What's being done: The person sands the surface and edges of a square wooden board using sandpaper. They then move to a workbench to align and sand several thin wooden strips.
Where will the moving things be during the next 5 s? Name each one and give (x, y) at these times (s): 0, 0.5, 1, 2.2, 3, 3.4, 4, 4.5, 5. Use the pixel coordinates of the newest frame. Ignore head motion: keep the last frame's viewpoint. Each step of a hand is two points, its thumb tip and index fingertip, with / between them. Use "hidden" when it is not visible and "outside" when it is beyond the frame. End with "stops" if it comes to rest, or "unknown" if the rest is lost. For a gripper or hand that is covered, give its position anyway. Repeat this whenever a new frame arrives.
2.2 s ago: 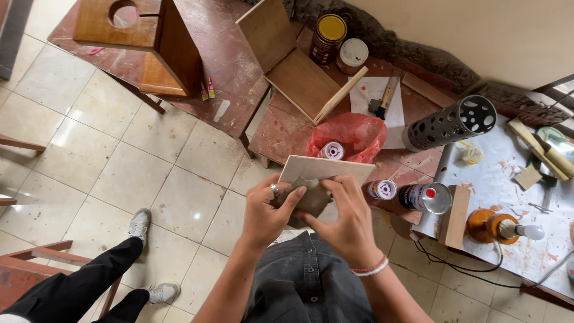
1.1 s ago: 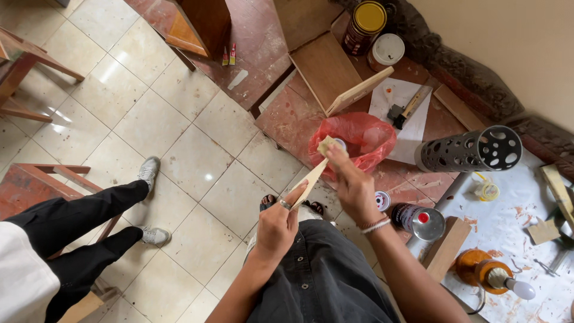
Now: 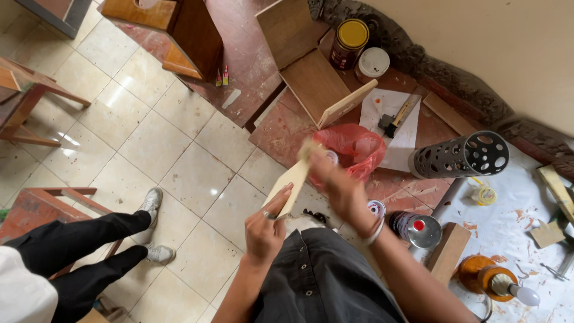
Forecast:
square plywood board: (287, 188) (296, 172) (287, 181) (301, 180) (226, 162) (155, 129) (160, 123) (164, 110) (196, 106)
piece of sandpaper: (309, 150) (281, 202) (289, 184) (290, 206) (279, 131) (227, 103) (202, 96) (205, 90) (232, 90)
left hand: (282, 208)/(290, 197) (274, 210)/(282, 209) (277, 209)/(282, 198) (285, 215)/(285, 211) (209, 167)/(214, 169) (137, 133)/(142, 137) (129, 109)/(131, 114) (134, 89)/(133, 88) (161, 85)/(163, 91)
right hand: (321, 172)/(309, 154) (304, 204)/(282, 191) (304, 201)/(286, 183) (312, 221)/(295, 203) (292, 127)/(284, 125) (238, 97)/(233, 97) (199, 104)/(206, 96) (200, 99)/(201, 97) (227, 97)/(226, 98)

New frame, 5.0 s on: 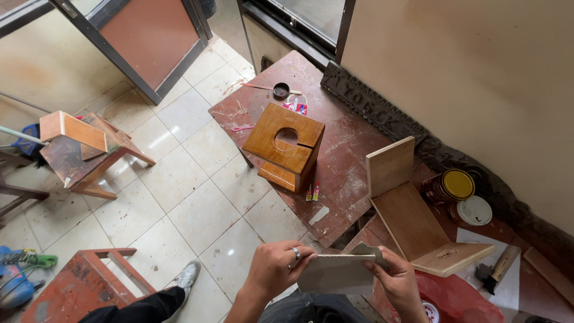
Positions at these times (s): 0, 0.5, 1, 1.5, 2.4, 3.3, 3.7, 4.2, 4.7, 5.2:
square plywood board: (337, 273) (345, 262) (297, 224) (294, 225) (324, 212) (312, 189) (293, 185) (257, 178) (301, 229) (340, 239)
piece of sandpaper: (369, 254) (376, 237) (329, 210) (345, 213) (353, 192) (352, 171) (383, 203) (335, 209) (367, 226) (408, 270)
left hand: (314, 253)/(313, 257) (324, 235)/(322, 237) (275, 196)/(274, 202) (251, 173)/(260, 182) (319, 215)/(325, 216) (295, 196)/(306, 196) (273, 182)/(274, 174) (240, 177)/(229, 164) (289, 196)/(290, 194) (329, 228)/(327, 231)
right hand: (365, 262)/(359, 258) (374, 248)/(370, 241) (326, 220)/(324, 215) (339, 224)/(339, 219) (346, 212)/(340, 192) (354, 202)/(338, 182) (392, 203)/(394, 213) (346, 203)/(339, 200) (360, 230)/(355, 231) (408, 278)/(396, 275)

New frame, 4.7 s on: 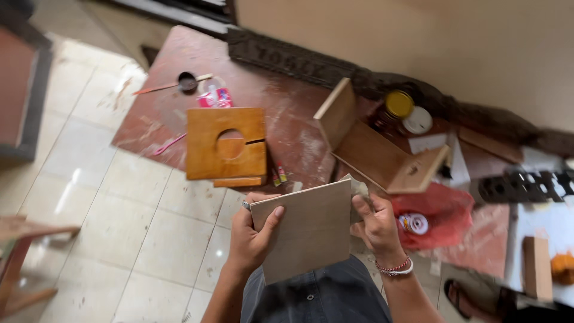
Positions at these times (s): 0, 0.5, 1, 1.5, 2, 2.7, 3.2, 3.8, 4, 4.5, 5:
square plywood board: (304, 230) (346, 220) (352, 214) (351, 199) (346, 193) (346, 191) (357, 186) (354, 183) (344, 193) (340, 186) (337, 203)
piece of sandpaper: (358, 190) (410, 210) (386, 188) (353, 196) (368, 176) (372, 172) (345, 199) (336, 205) (366, 174) (366, 165) (384, 197)
left hand: (279, 209)/(276, 204) (332, 216)/(330, 219) (341, 220)/(349, 212) (334, 206)/(340, 205) (327, 203)/(332, 203) (332, 202)/(338, 205) (334, 198)/(339, 202) (328, 200)/(334, 205) (334, 202)/(341, 201) (329, 203)/(337, 205) (318, 191)/(305, 170)
right hand: (355, 197)/(348, 199) (415, 218)/(401, 219) (386, 208)/(383, 190) (357, 210)/(353, 185) (364, 205)/(357, 179) (361, 199)/(356, 175) (347, 217)/(339, 192) (349, 221)/(336, 194) (357, 203)/(351, 176) (361, 189)/(366, 181) (389, 198)/(378, 196)

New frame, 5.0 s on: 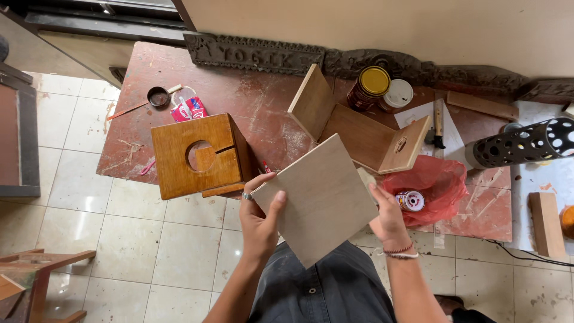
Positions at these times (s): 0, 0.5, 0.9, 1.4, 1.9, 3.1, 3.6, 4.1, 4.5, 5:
square plywood board: (316, 199) (320, 188) (327, 193) (321, 219) (328, 201) (321, 187) (326, 183) (320, 190) (319, 193) (316, 189)
piece of sandpaper: (368, 182) (375, 196) (381, 198) (372, 203) (346, 181) (351, 153) (306, 206) (337, 166) (337, 163) (329, 167)
left hand: (286, 194)/(272, 174) (265, 188)/(269, 184) (278, 196)/(275, 182) (303, 218)/(298, 209) (319, 209)/(325, 207) (308, 203)/(316, 196) (308, 207)/(310, 207) (305, 206)/(307, 210) (304, 212)/(308, 208) (305, 207)/(311, 201)
right hand: (372, 183)/(362, 182) (373, 193)/(367, 190) (378, 193)/(373, 187) (370, 208)/(365, 214) (344, 200)/(336, 178) (346, 189)/(333, 162) (320, 223)/(307, 199) (332, 194)/(321, 175) (339, 185)/(326, 168) (326, 189)/(318, 165)

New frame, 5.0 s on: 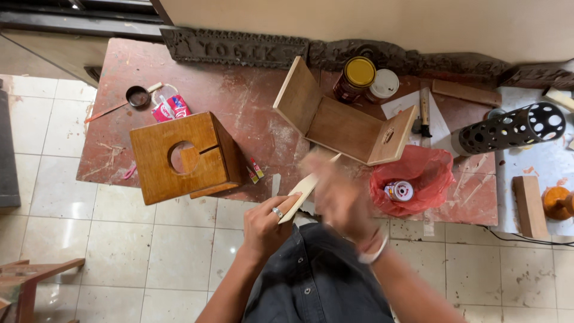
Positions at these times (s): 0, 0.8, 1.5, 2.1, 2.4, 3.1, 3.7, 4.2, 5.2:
square plywood board: (303, 188) (284, 187) (313, 178) (311, 201) (306, 206) (313, 194) (316, 174) (309, 183) (307, 186)
piece of sandpaper: (314, 167) (399, 144) (366, 192) (368, 197) (362, 180) (338, 162) (300, 194) (341, 154) (335, 157)
left hand: (292, 208)/(298, 201) (269, 194)/(267, 198) (262, 192)/(263, 184) (268, 204)/(273, 205) (294, 213)/(292, 216) (297, 212)/(311, 198) (290, 205)/(300, 197) (289, 202)/(304, 189) (288, 203)/(303, 189)
right hand: (312, 189)/(302, 165) (400, 147)/(395, 155) (348, 178)/(351, 180) (352, 191)/(358, 199) (368, 187)/(358, 200) (335, 194)/(318, 171) (304, 218)/(289, 192) (331, 175)/(323, 159) (324, 184)/(310, 161)

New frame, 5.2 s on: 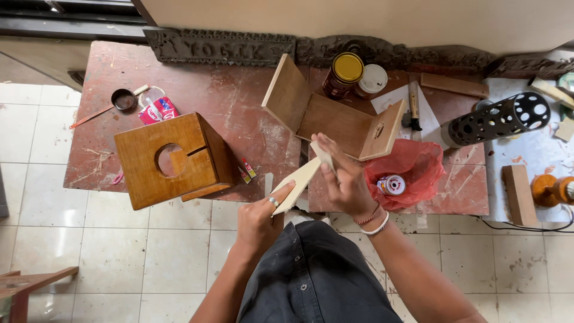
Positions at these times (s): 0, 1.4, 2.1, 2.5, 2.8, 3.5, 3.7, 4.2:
square plywood board: (296, 184) (280, 179) (298, 224) (287, 202) (301, 193) (294, 181) (294, 174) (291, 186)
piece of sandpaper: (321, 154) hidden (351, 226) (367, 175) (314, 172) (312, 154) (301, 153) (289, 155)
left hand: (277, 203)/(292, 188) (265, 183)/(264, 183) (280, 209)/(275, 210) (274, 204)/(270, 204) (290, 204)/(296, 196) (288, 188)/(290, 189) (287, 185)/(285, 193) (277, 198)/(277, 190)
right hand: (312, 182)/(296, 160) (336, 172)/(325, 173) (334, 218)/(331, 208) (367, 180)/(361, 180) (319, 186)/(311, 162) (305, 175)/(299, 148) (305, 174)/(298, 150) (289, 178)/(283, 155)

